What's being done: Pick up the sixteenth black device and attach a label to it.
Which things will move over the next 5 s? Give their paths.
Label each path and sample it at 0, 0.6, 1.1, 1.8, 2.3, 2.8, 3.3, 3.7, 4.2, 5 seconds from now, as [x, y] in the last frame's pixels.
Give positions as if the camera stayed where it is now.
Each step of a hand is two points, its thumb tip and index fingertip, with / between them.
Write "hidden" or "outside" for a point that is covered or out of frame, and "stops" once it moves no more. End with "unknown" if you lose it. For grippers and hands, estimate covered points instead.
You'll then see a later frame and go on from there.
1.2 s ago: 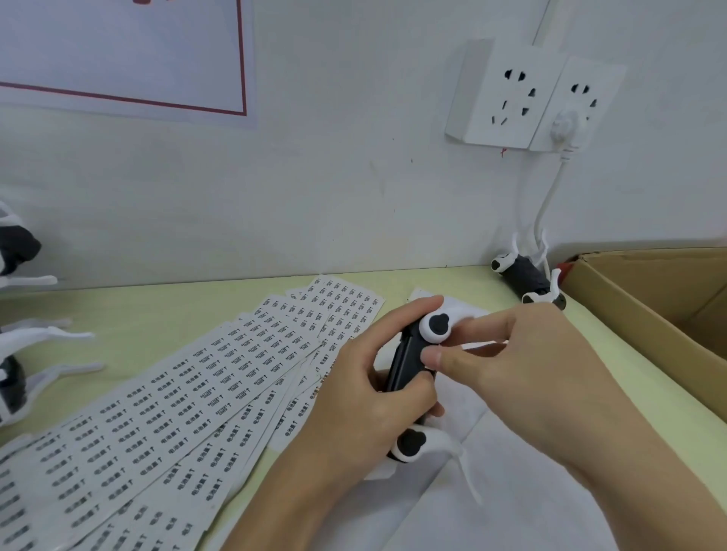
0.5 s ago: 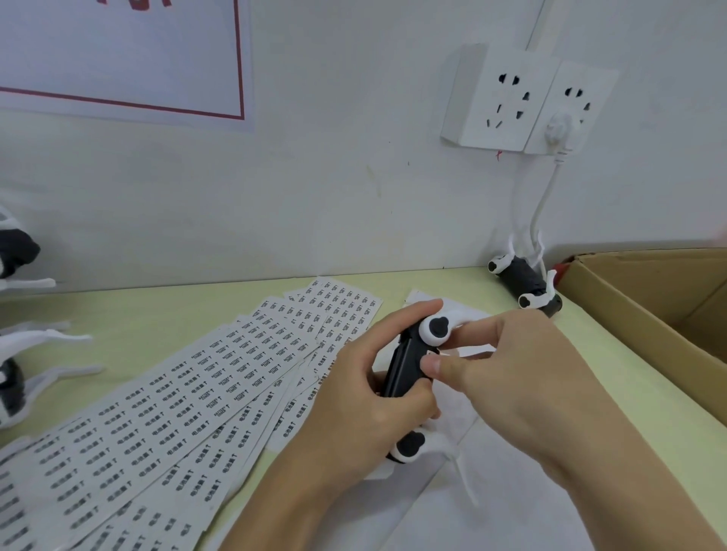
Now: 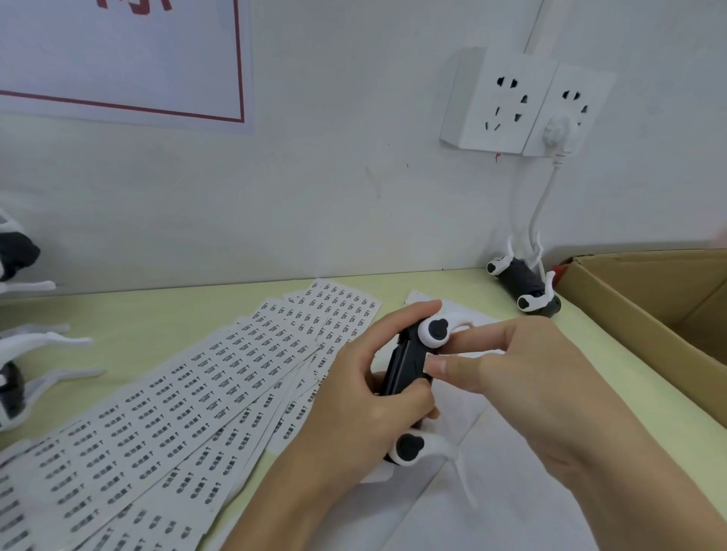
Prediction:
black toy robot dog with white legs: [408, 389] [407, 386] [407, 386] [400, 377] [393, 373] [383, 368] [386, 372] [386, 374] [385, 374] [428, 304]
small white printed label: [427, 364] [426, 362] [425, 362] [412, 347] [403, 340] [393, 333] [398, 338] [400, 338] [421, 320] [452, 293]
left hand: [422, 388]/[450, 309] [421, 387]/[450, 306] [419, 384]/[446, 300] [417, 372]/[424, 292] [416, 344]/[421, 286] [405, 345]/[403, 275] [393, 338]/[409, 277] [393, 338]/[412, 280] [394, 339]/[415, 285] [438, 367]/[384, 298]
right hand: [423, 355]/[422, 346] [418, 353]/[413, 351] [419, 351]/[417, 344] [438, 335]/[430, 343] [400, 321]/[399, 338] [405, 351]/[385, 339] [395, 350]/[376, 349] [390, 349]/[373, 343] [388, 338]/[374, 338] [447, 299]/[497, 289]

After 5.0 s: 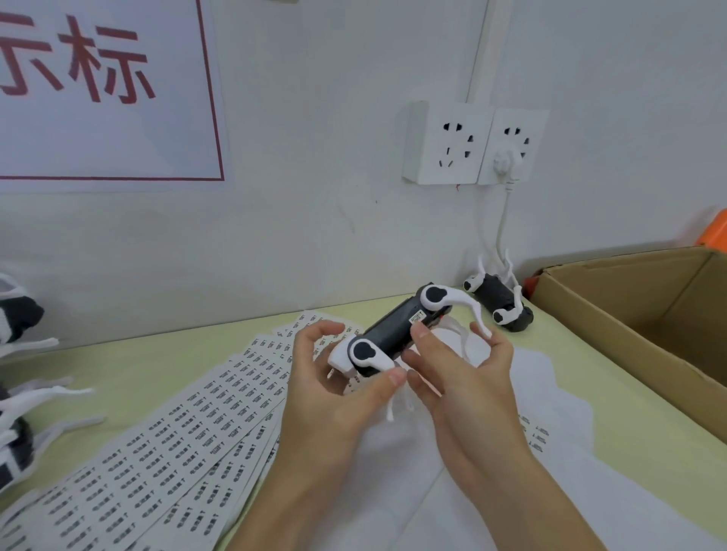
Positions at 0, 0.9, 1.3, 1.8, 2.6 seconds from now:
black toy robot dog with white legs: [396, 329] [388, 347] [420, 344] [440, 327] [390, 336]
small white printed label: [417, 318] [412, 344] [443, 336] [471, 321] [407, 346]
left hand: [406, 387]/[357, 328] [380, 397]/[358, 329] [396, 386]/[380, 325] [390, 336]/[395, 300] [351, 339]/[350, 316]
right hand: [413, 323]/[461, 310] [468, 352]/[434, 310] [479, 332]/[441, 319] [500, 331]/[470, 314] [459, 374]/[443, 300]

